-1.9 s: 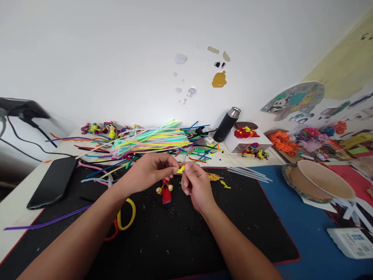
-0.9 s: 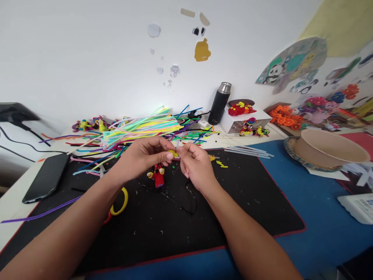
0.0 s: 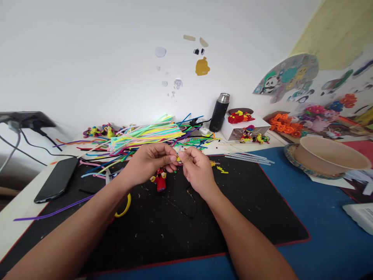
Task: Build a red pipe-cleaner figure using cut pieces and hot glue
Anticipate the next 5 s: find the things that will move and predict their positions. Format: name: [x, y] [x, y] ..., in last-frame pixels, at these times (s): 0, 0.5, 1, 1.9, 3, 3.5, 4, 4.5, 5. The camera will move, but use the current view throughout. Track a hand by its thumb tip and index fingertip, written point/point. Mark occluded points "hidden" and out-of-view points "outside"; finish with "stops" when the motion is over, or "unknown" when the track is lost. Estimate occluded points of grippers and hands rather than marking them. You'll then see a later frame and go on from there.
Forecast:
small folded yellow pipe-cleaner piece: [178, 159] [176, 161] [179, 157] [179, 158] [178, 154] [176, 155] [176, 152] [176, 154] [177, 156]
left hand: [182, 158]/[176, 161] [180, 162]/[174, 157] [179, 160]/[179, 159] [175, 158]/[178, 158] [171, 155]/[176, 156] [175, 158]/[176, 156] [175, 153]/[172, 155] [177, 157]/[177, 154] [176, 156]/[174, 157]
right hand: [180, 150]/[185, 163] [176, 153]/[181, 164] [182, 148]/[186, 161] [179, 149]/[184, 159] [179, 150]/[179, 157] [179, 150]/[180, 157] [183, 147]/[181, 156] [181, 149]/[184, 157] [179, 150]/[184, 159]

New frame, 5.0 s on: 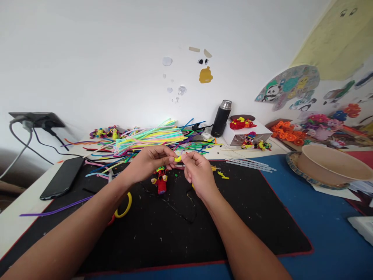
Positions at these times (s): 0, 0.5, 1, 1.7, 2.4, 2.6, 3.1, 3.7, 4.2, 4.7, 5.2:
left hand: [178, 159]/[175, 160] [177, 158]/[175, 160] [178, 159]/[174, 162] [175, 156]/[174, 155] [177, 155]/[178, 153] [176, 157]/[177, 147] [180, 157]/[179, 153] [181, 157]/[175, 161] [181, 158]/[177, 159] [180, 160]/[175, 163] [180, 159]/[178, 161]
right hand: [181, 153]/[185, 163] [182, 152]/[181, 159] [180, 154]/[184, 163] [179, 154]/[179, 161] [174, 158]/[176, 166] [174, 158]/[177, 164] [179, 154]/[181, 160] [178, 155]/[178, 158] [179, 153]/[182, 162] stops

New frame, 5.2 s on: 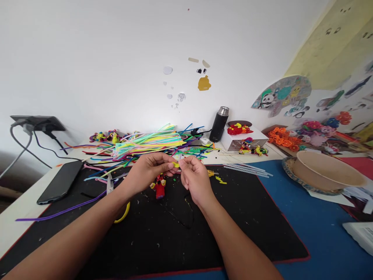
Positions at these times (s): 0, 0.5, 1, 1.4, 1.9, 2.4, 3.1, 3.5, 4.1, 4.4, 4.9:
small folded yellow pipe-cleaner piece: [177, 165] [167, 154] [123, 123] [116, 121] [144, 146] [146, 153] [151, 141] [152, 141] [149, 138] [145, 139] [144, 143]
long yellow pipe cleaner: hidden hidden hidden hidden [152, 142] [153, 130] [164, 152] [155, 166] [128, 165] [122, 163] [111, 167]
yellow hot glue gun: [210, 173] [210, 173] [210, 173] [210, 173] [210, 173] [210, 173] [210, 173] [210, 173] [210, 173] [195, 172] [195, 173]
left hand: [179, 164]/[176, 166] [163, 152]/[162, 157] [119, 121]/[122, 127] [110, 119]/[114, 124] [142, 143]/[142, 147] [145, 151]/[144, 155] [146, 136]/[150, 143] [147, 137]/[150, 140] [144, 136]/[147, 141] [139, 134]/[145, 139] [135, 137]/[144, 143]
right hand: [179, 158]/[183, 167] [178, 158]/[177, 166] [168, 150]/[169, 151] [165, 147]/[166, 146] [162, 144]/[162, 145] [161, 137]/[164, 145] [161, 155]/[165, 168] [172, 172]/[172, 184] [197, 186]/[200, 192] [188, 184]/[198, 194] [190, 185]/[198, 192]

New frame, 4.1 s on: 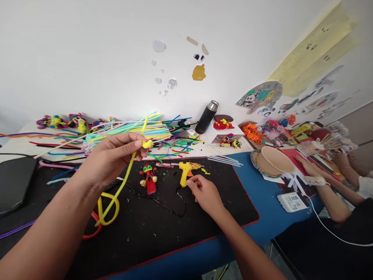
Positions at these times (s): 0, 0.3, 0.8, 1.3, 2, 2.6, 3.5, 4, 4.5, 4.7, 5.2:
small folded yellow pipe-cleaner piece: [147, 144] [145, 147] [145, 152] [166, 167] [178, 168] [185, 180] [181, 174] [175, 169] [170, 171] [171, 173] [172, 175]
long yellow pipe cleaner: [126, 177] [121, 177] [108, 183] [129, 199] [161, 197] [159, 209] [156, 211] [150, 207] [132, 207] stops
yellow hot glue gun: [186, 169] [185, 168] [184, 168] [189, 162] [187, 158] [193, 160] [189, 163] [190, 163] [196, 168] stops
left hand: [144, 144]/[143, 144] [140, 144]/[143, 145] [137, 149]/[141, 149] [165, 164]/[163, 167] [178, 165]/[176, 166] [186, 175]/[186, 180] [180, 170]/[180, 175] [174, 166]/[173, 168] [167, 168]/[168, 171] [168, 169]/[169, 173] [169, 171]/[170, 176]
right hand: [188, 180]/[189, 184] [178, 178]/[187, 185] [180, 178]/[187, 185] [186, 170]/[188, 177] [181, 169]/[174, 169] [189, 163]/[177, 173] [181, 167]/[171, 176] [183, 167]/[177, 171] [188, 169]/[178, 179] [187, 170]/[178, 182] [187, 169]/[181, 184]

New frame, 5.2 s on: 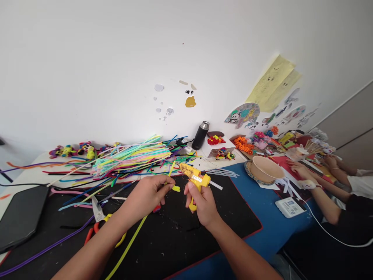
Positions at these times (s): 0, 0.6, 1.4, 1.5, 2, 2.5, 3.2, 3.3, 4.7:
small folded yellow pipe-cleaner piece: [176, 188] [176, 188] [175, 188] [176, 187] [175, 187] [175, 187] [175, 189] [175, 189] [184, 193]
long yellow pipe cleaner: [142, 223] [142, 224] [141, 224] [141, 224] [140, 224] [140, 224] [140, 225] [140, 225] [155, 224]
yellow hot glue gun: [196, 179] [195, 179] [194, 180] [194, 180] [193, 181] [192, 182] [193, 189] [195, 190] [174, 202]
left hand: [174, 184]/[174, 190] [173, 184]/[173, 189] [173, 184]/[173, 188] [173, 184]/[173, 188] [173, 184]/[174, 187] [173, 184]/[174, 188] [173, 184]/[174, 187] [173, 185]/[173, 187] [184, 189]/[184, 194]
right hand: [188, 180]/[184, 196] [187, 181]/[185, 196] [185, 181]/[185, 198] [184, 182]/[185, 199] [184, 184]/[185, 201] [183, 185]/[184, 201] [187, 194]/[185, 202] [190, 193]/[190, 203] [185, 184]/[180, 186]

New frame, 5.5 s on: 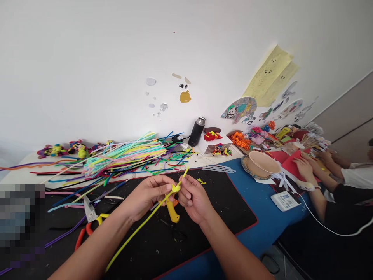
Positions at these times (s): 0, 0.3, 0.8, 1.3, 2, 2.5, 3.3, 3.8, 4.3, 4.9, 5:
small folded yellow pipe-cleaner piece: [176, 188] [169, 176] [175, 177] [176, 178] [178, 180] [178, 180] [174, 182] [176, 183] [178, 185] [177, 178] [178, 180]
long yellow pipe cleaner: [148, 220] [176, 225] [172, 236] [172, 235] [173, 236] [174, 237] [174, 233] stops
left hand: [175, 186]/[175, 187] [170, 173]/[168, 177] [173, 177]/[171, 178] [175, 179]/[171, 181] [176, 180]/[176, 180] [178, 181]/[175, 179] [177, 180]/[174, 179] [179, 181]/[176, 181] [181, 184]/[178, 182] [178, 182]/[173, 180] [178, 184]/[174, 181]
right hand: [182, 178]/[180, 183] [186, 183]/[188, 192] [172, 191]/[176, 198] [173, 189]/[177, 197] [173, 190]/[178, 197] [173, 189]/[178, 197] [178, 185]/[177, 188] [175, 186]/[176, 183] [181, 180]/[180, 186] [178, 183]/[178, 186] [178, 182]/[179, 186]

